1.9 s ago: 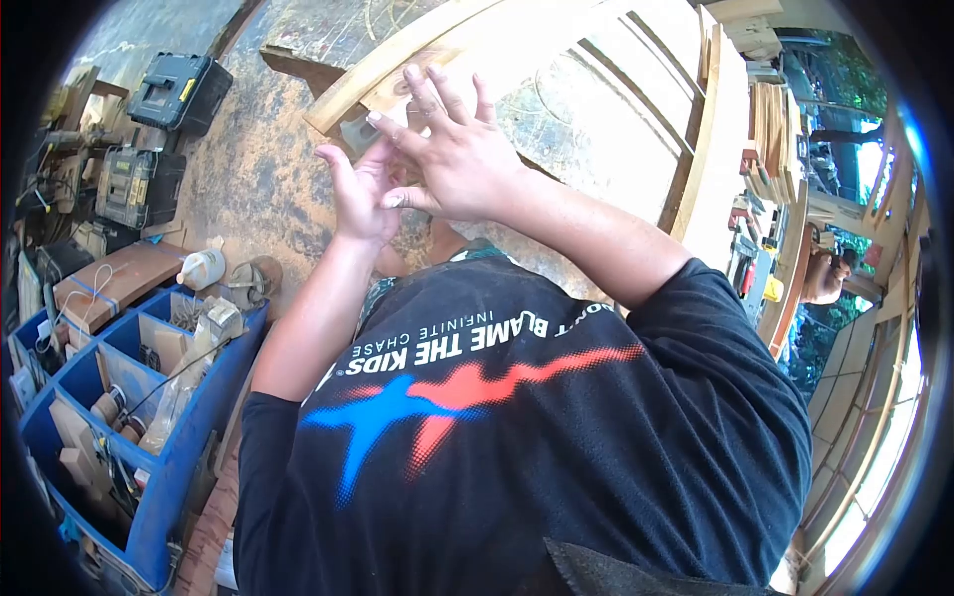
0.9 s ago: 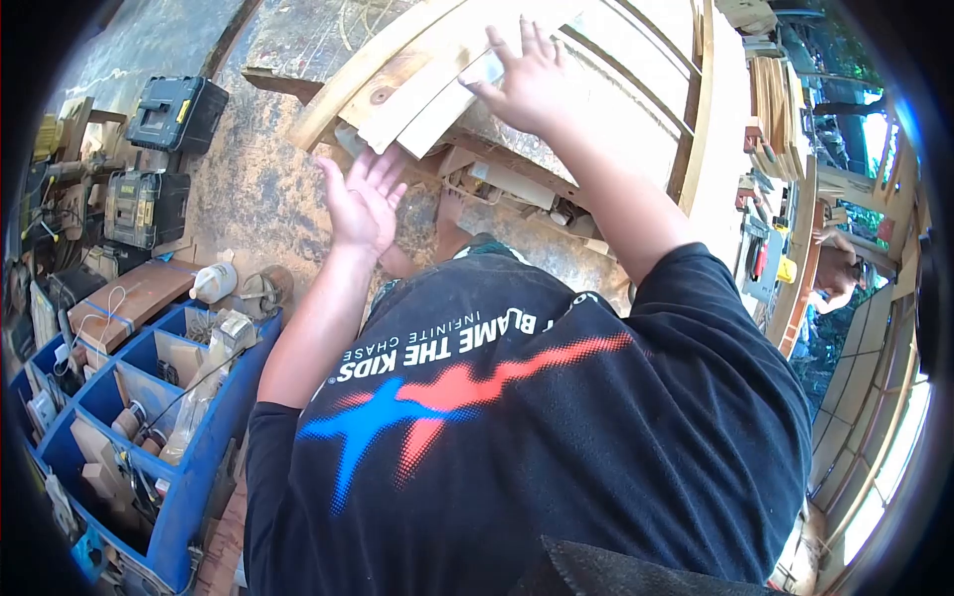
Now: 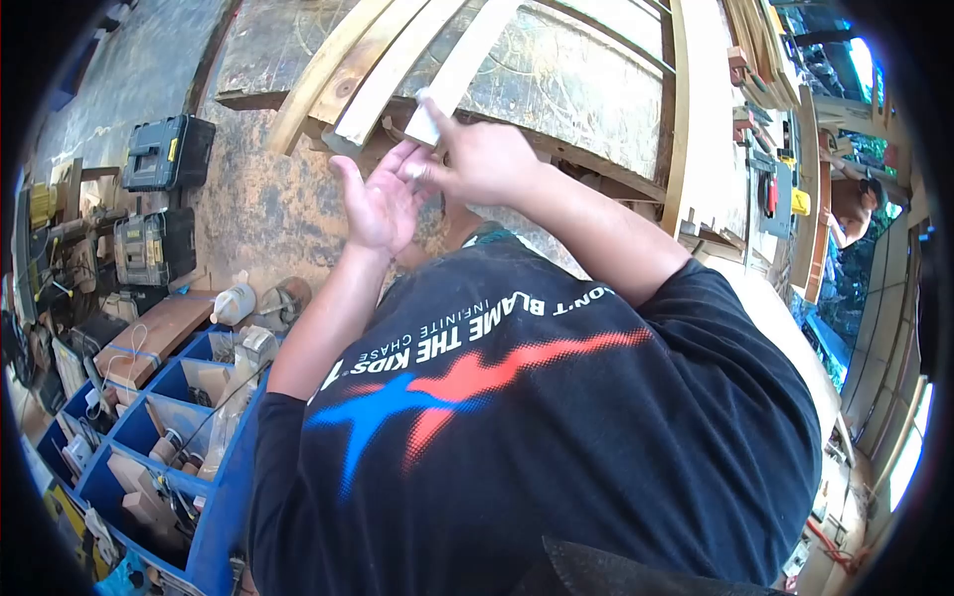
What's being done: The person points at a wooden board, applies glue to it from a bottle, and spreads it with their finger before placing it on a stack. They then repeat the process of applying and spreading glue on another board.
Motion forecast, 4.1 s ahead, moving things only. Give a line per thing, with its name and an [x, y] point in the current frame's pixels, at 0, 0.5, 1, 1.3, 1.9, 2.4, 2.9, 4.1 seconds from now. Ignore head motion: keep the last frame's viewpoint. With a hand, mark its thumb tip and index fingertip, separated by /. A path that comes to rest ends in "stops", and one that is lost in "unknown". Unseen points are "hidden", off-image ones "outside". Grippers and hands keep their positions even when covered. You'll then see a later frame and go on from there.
pale wooden board: [468, 60] [466, 52] [487, 34] [493, 29] [496, 24] [497, 16] [489, 24] [478, 8]
left hand: [325, 161]/[421, 138] [359, 137]/[414, 127] [400, 126]/[425, 118] [405, 132]/[429, 119] [403, 114]/[429, 104] [399, 118]/[424, 107] [398, 136]/[419, 131] [334, 188]/[359, 185]
right hand: [412, 174]/[422, 106] [465, 156]/[463, 96] [486, 91]/[479, 36] [493, 97]/[472, 33] [509, 171]/[461, 108] [517, 131]/[474, 78] [528, 66]/[497, 23] outside

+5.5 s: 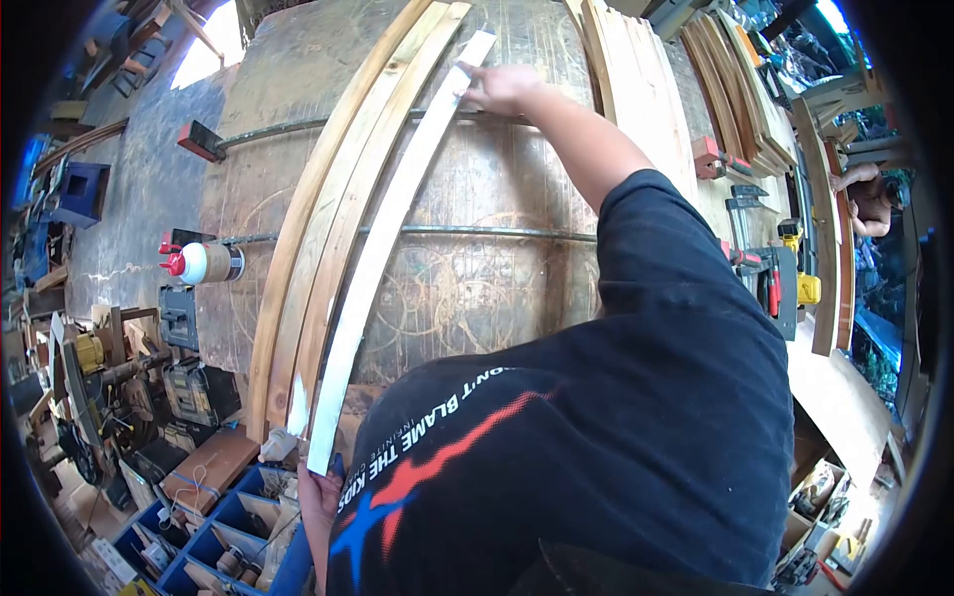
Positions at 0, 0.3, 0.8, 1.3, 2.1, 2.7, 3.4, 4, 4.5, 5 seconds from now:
pale wooden board: [388, 223] [389, 220] [391, 218] [394, 211] [381, 287] [530, 307] [646, 283] [635, 298] [547, 185] [547, 185]
left hand: [298, 456]/[314, 451] [298, 458]/[316, 452] [296, 463]/[312, 460] [293, 456]/[311, 454] [310, 447]/[327, 437] [485, 414]/[489, 377] [606, 390]/[601, 355] [610, 388]/[598, 352] [444, 428]/[434, 407] [221, 413]/[201, 394]
right hand: [455, 94]/[456, 57] [468, 86]/[463, 54] [485, 81]/[484, 49] [492, 23]/[496, 24] [674, 258]/[657, 241] [702, 465]/[720, 445] [741, 448]/[751, 433] [735, 436]/[746, 419] [710, 431]/[721, 413] [365, 471]/[345, 425]

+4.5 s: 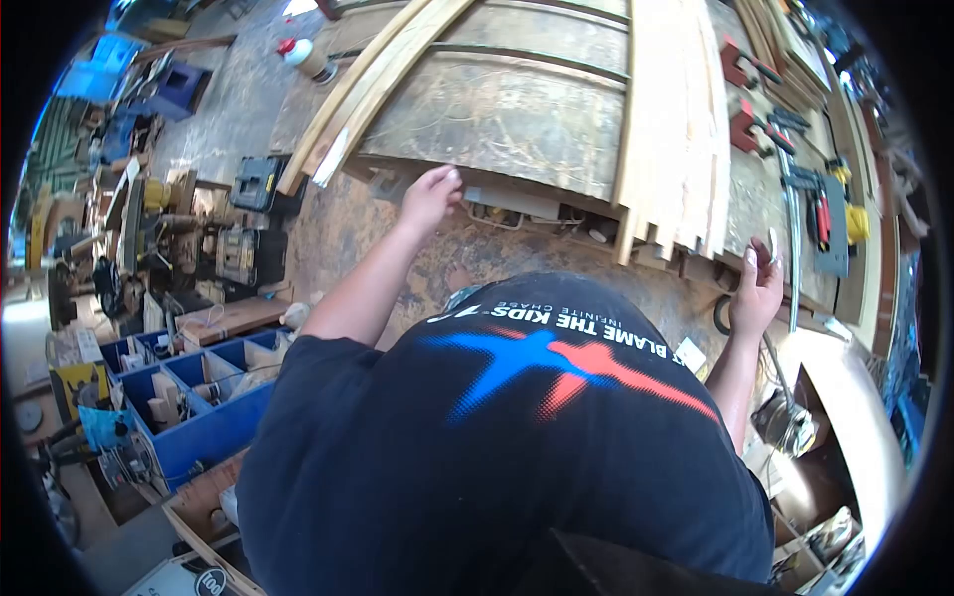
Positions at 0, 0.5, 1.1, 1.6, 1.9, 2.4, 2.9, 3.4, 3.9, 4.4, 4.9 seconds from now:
pale wooden board: [388, 77] [388, 77] [388, 77] [388, 77] [398, 88] [410, 104] [421, 109] [446, 116] [407, 159] stops
glue bottle with red cap: [309, 60] [309, 60] [309, 60] [309, 60] [309, 60] [309, 60] [309, 60] [309, 60] [307, 60] [303, 62] [342, 12]
left hand: [454, 176]/[453, 168] [272, 122]/[263, 117] [317, 57]/[283, 54] [288, 179]/[325, 181] [302, 185]/[327, 181] [309, 190]/[325, 185] [301, 186]/[317, 185] [315, 203]/[328, 206] [315, 60]/[282, 69] [315, 51]/[288, 59] [297, 15]/[326, 9]
right hand: [750, 254]/[760, 238] [365, 125]/[369, 85] [400, 89]/[395, 54] [432, 79]/[415, 53] [433, 61]/[406, 38] [431, 52]/[420, 36] [447, 39]/[434, 12] [452, 40]/[453, 21] [395, 95]/[382, 63] [389, 93]/[375, 68] [345, 14]/outside

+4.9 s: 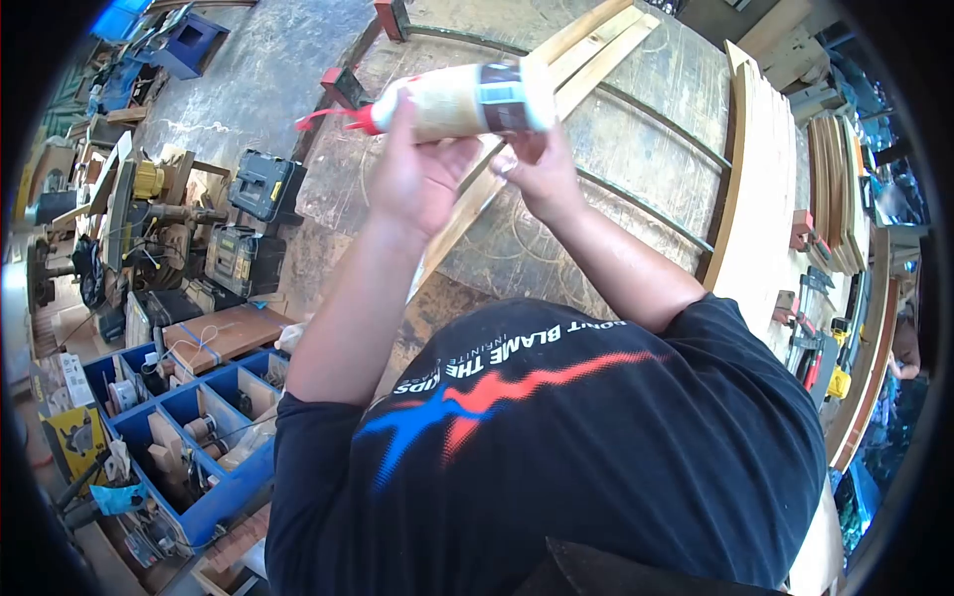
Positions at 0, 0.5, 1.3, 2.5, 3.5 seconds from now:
glue bottle with red cap: [459, 101] [441, 150] [415, 228] [494, 155] [585, 74]
left hand: [397, 99]/[438, 91] [341, 283]/[365, 274] [375, 208]/[415, 177] [489, 91]/[486, 94] [605, 16]/[596, 34]
right hand: [491, 155]/[523, 79] [501, 146]/outside [449, 157]/[404, 140] [551, 98]/[529, 79] [645, 27]/[611, 30]

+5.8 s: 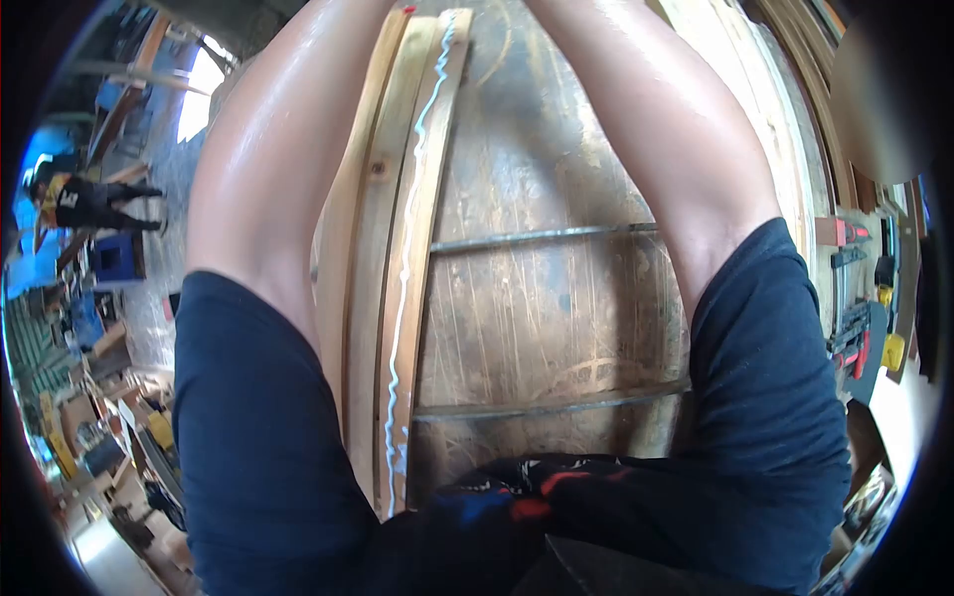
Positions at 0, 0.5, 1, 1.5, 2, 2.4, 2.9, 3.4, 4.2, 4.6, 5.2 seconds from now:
pale wooden board: [413, 238] [413, 238] [413, 238] [413, 238] [413, 238] [413, 238] [413, 238] [413, 238] [413, 238] [413, 238] [434, 328]
glue bottle with red cap: hidden hidden outside outside outside outside [255, 508] [261, 475] [286, 503] stops

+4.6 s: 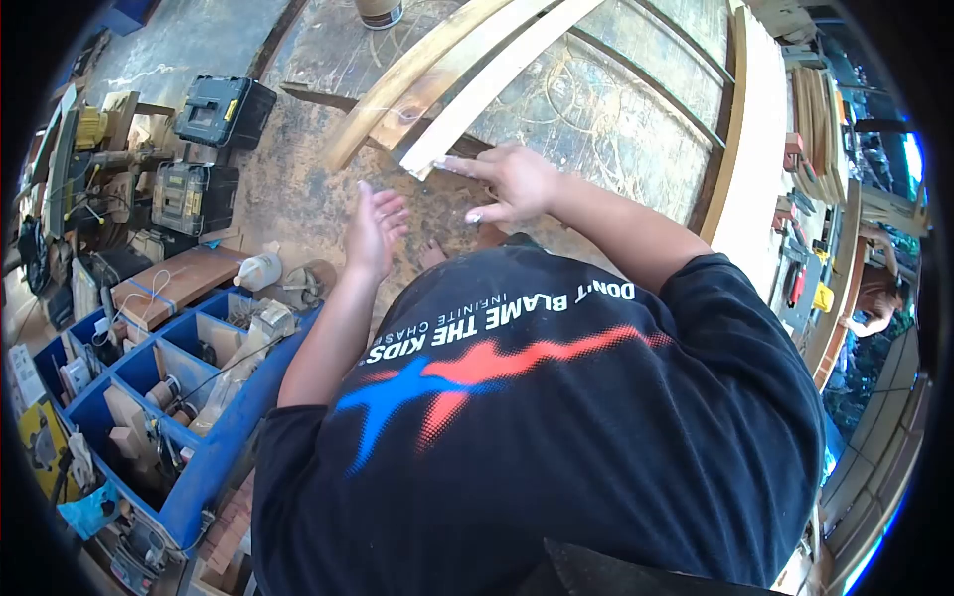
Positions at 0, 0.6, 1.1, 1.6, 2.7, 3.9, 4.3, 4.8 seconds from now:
pale wooden board: [489, 82] [490, 84] [493, 87] [510, 89] [506, 93] [501, 91] [497, 89] [501, 83]
left hand: [353, 181]/[389, 191] [354, 157]/[424, 161] [350, 163]/[430, 163] [386, 170]/[448, 174] [425, 175]/[449, 179] [424, 180]/[446, 184] [416, 179]/[440, 183] [412, 180]/[439, 184]
right hand: [472, 201]/[454, 135] [449, 243]/[429, 179] [425, 229]/[430, 164] [442, 232]/[454, 167] [472, 215]/[472, 153] [498, 184]/[487, 129] [515, 130]/[525, 82] [540, 110]/[547, 70]

